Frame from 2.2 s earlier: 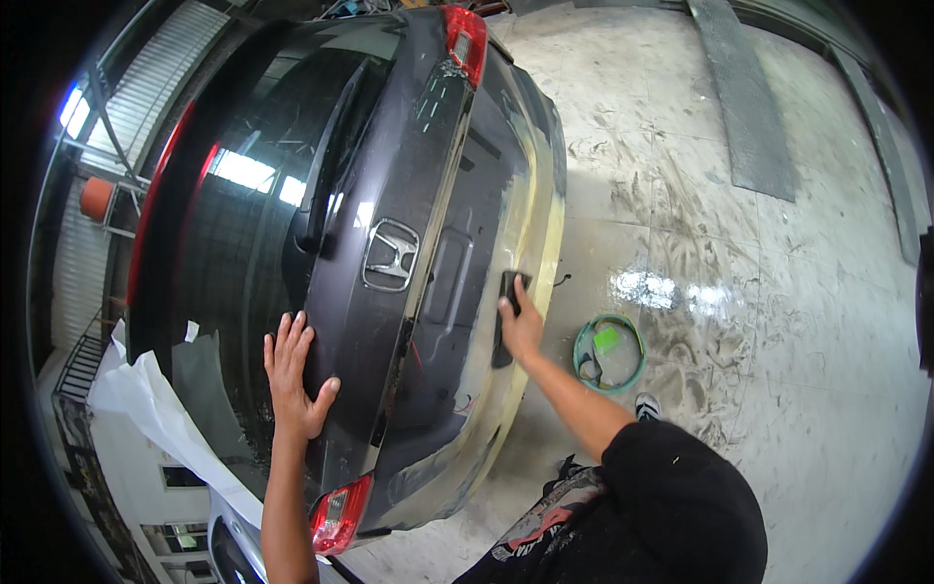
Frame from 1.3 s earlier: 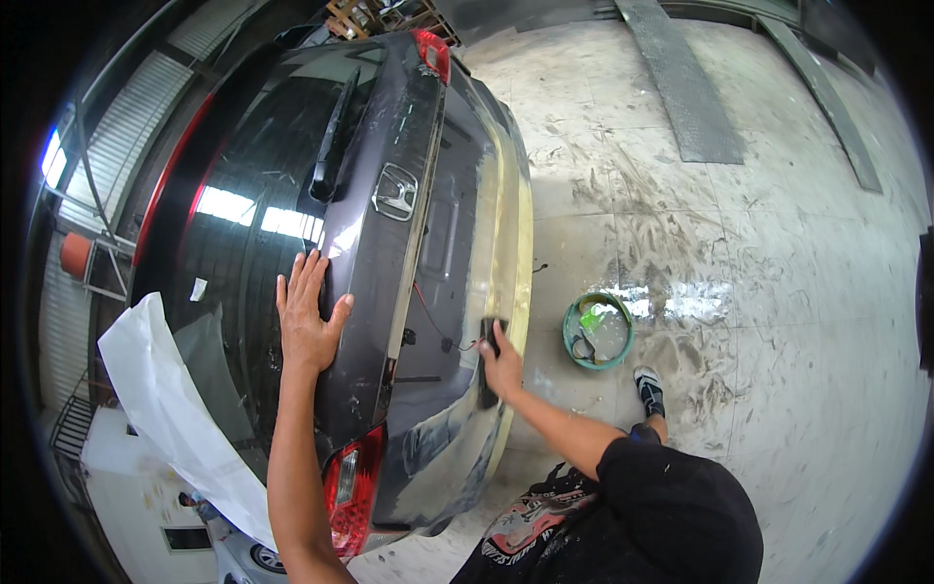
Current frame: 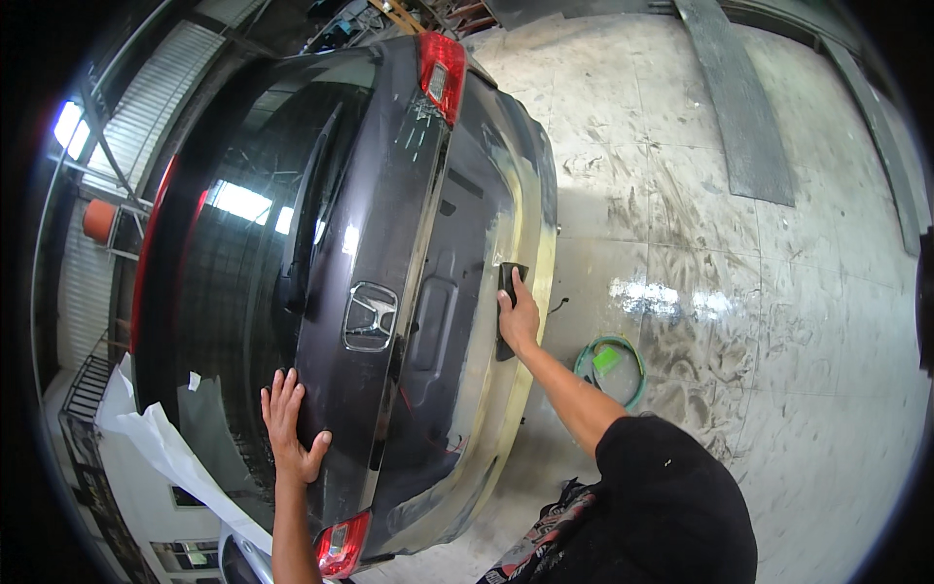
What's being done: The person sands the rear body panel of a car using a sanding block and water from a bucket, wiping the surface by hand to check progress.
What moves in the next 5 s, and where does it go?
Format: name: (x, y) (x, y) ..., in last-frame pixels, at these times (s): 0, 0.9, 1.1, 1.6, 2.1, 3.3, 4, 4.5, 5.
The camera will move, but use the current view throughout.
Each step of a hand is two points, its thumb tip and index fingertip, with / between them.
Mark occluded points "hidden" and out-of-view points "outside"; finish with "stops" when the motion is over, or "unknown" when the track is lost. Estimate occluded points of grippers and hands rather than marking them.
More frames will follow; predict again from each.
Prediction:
black sanding block with sandpaper: (509, 311) (523, 253) (528, 236) (526, 241) (496, 382) (463, 477) (485, 433) (489, 404) (504, 350)
right hand: (501, 292)/(517, 266) (522, 219)/(533, 201) (519, 215)/(529, 195) (518, 221)/(529, 200) (490, 365)/(506, 339) (460, 467)/(480, 446) (481, 418)/(501, 396) (485, 386)/(502, 362) (499, 331)/(515, 308)

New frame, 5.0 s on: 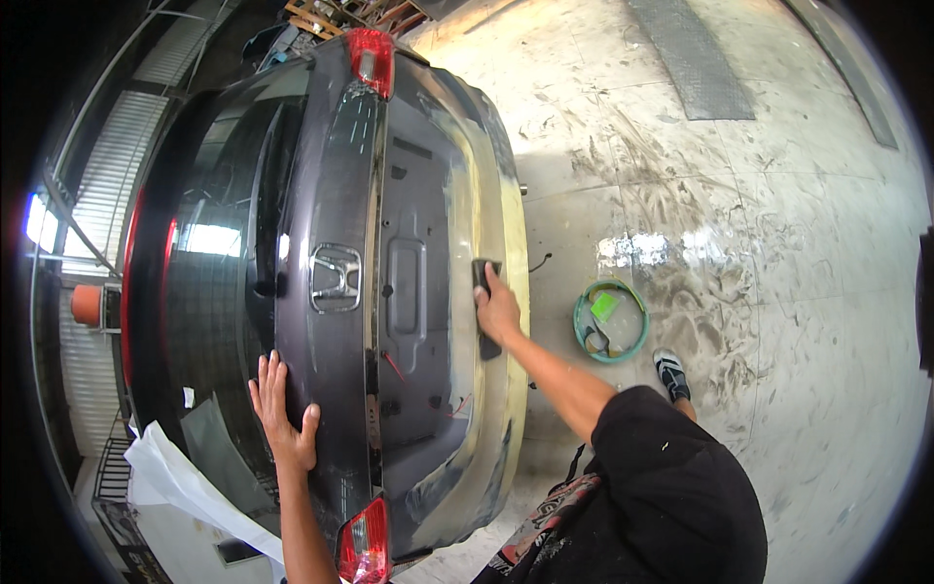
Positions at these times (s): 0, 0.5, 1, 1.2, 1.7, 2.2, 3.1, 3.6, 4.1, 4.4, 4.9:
black sanding block with sandpaper: (487, 308) (487, 278) (482, 241) (487, 202) (479, 170) (454, 147) (455, 144) (453, 126) (445, 136) (452, 155) (478, 149)
right hand: (478, 290)/(489, 265) (477, 259)/(488, 233) (470, 226)/(477, 198) (478, 188)/(485, 166) (465, 159)/(465, 133) (443, 137)/(437, 111) (443, 133)/(436, 108) (436, 114)/(436, 93) (434, 122)/(427, 98) (443, 141)/(437, 114) (464, 145)/(461, 119)

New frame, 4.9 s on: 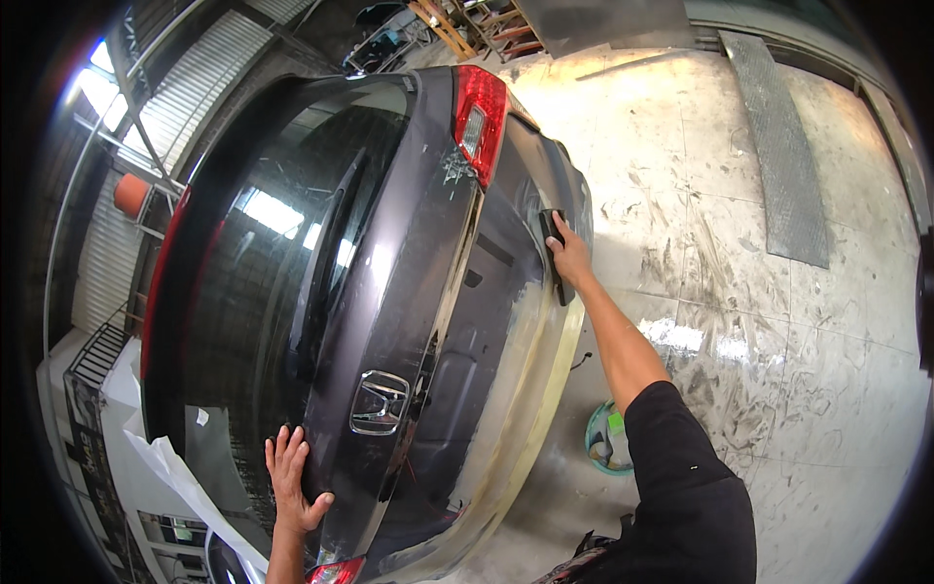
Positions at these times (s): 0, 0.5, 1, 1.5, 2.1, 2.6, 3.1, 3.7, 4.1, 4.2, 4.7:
black sanding block with sandpaper: (558, 257) (535, 236) (549, 286) (539, 342) (505, 432) (519, 416) (556, 278) (799, 465) (788, 456) (762, 409) (680, 440)
right hand: (546, 247)/(551, 216) (531, 219)/(534, 189) (543, 270)/(552, 243) (537, 320)/(552, 295) (506, 407)/(524, 383) (515, 401)/(533, 374) (546, 262)/(553, 233) (789, 447)/(790, 457) (778, 437)/(782, 435) (751, 400)/(756, 380) (664, 446)/(656, 422)

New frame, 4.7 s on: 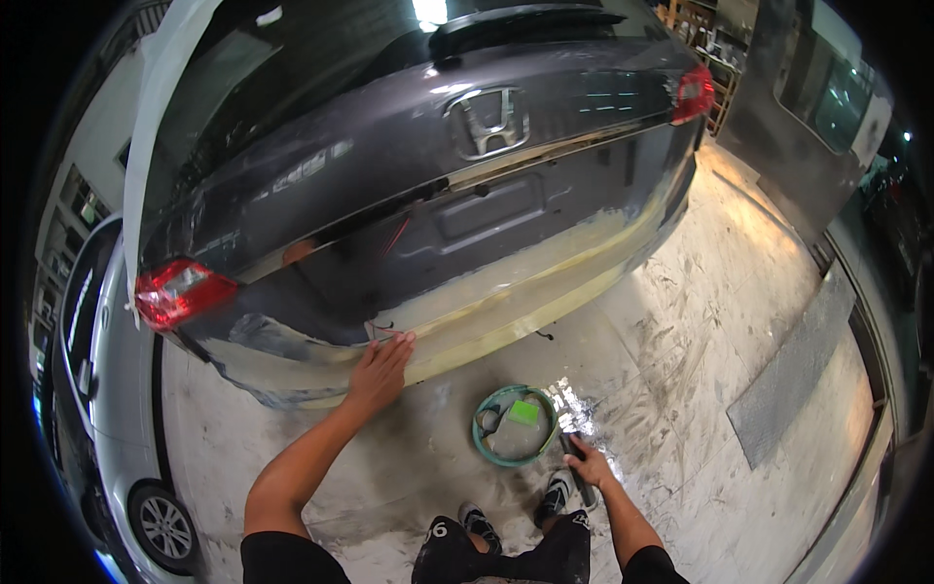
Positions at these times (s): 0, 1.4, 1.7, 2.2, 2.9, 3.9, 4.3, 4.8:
black sanding block with sandpaper: (578, 467) (565, 254) (531, 386) (508, 421) (509, 422) (524, 403) (456, 363) (326, 339)
left hand: (399, 366)/(409, 339) (466, 324)/(469, 293) (477, 314)/(486, 280) (600, 258)/(613, 228) (475, 322)/(464, 294) (366, 357)/(332, 344) (390, 361)/(371, 339) (475, 436)/(477, 427)
right hand: (563, 459)/(572, 434) (561, 282)/(556, 250) (531, 401)/(527, 382) (504, 431)/(497, 414) (507, 432)/(497, 416) (519, 416)/(516, 400) (460, 372)/(432, 364) (316, 340)/(286, 343)

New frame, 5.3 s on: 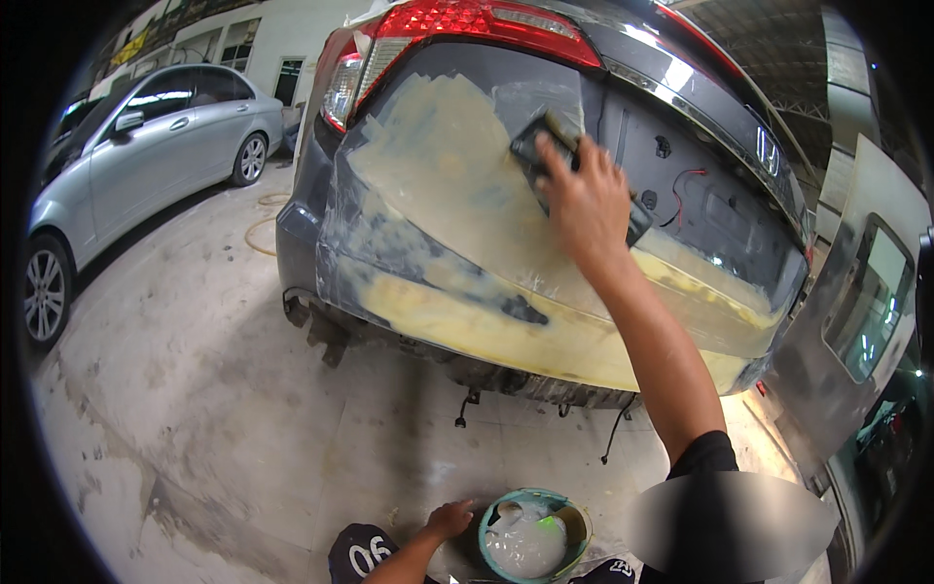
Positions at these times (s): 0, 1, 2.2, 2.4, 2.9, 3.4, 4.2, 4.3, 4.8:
black sanding block with sandpaper: (581, 180) (596, 172) (617, 218) (597, 237) (582, 192) (633, 263) (629, 239) (621, 251) (691, 274)
right hand: (548, 181)/(545, 141) (568, 168)/(581, 125) (592, 226)/(589, 183) (567, 238)/(566, 200) (549, 194)/(551, 153) (614, 276)/(611, 242) (602, 253)/(598, 215) (593, 261)/(587, 228) (666, 292)/(670, 262)

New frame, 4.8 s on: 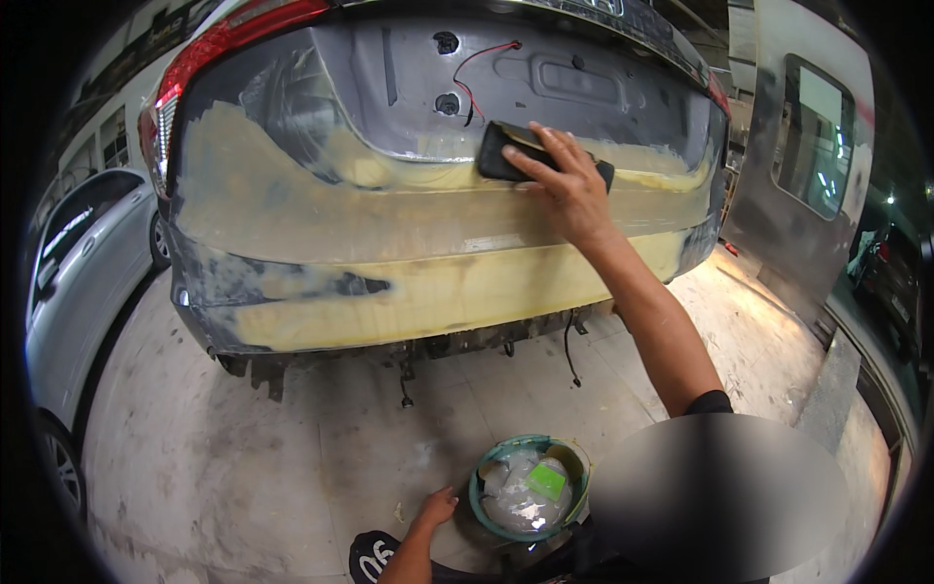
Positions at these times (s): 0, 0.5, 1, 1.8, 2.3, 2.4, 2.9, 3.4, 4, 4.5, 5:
black sanding block with sandpaper: (544, 159) (586, 172) (544, 171) (610, 150) (554, 489) (549, 489) (518, 502) (519, 502) (515, 504) (517, 502) (512, 489)
left hand: (459, 497)/(451, 485) (458, 504)/(453, 491) (470, 502)/(464, 490) (460, 500)/(455, 487) (506, 491)/(507, 491) (505, 492)/(507, 493) (608, 221)/(628, 193) (488, 238)/(526, 174) (548, 240)/(573, 177) (328, 362)/(309, 317) (515, 472)/(509, 479)
right hand: (524, 191)/(507, 156) (572, 197)/(557, 162) (525, 200)/(502, 171) (593, 171)/(596, 132) (559, 465)/(546, 471) (555, 467)/(542, 472) (520, 479)/(511, 485) (518, 481)/(513, 487) (508, 482)/(505, 485) (514, 482)/(510, 488) (509, 483)/(512, 472)

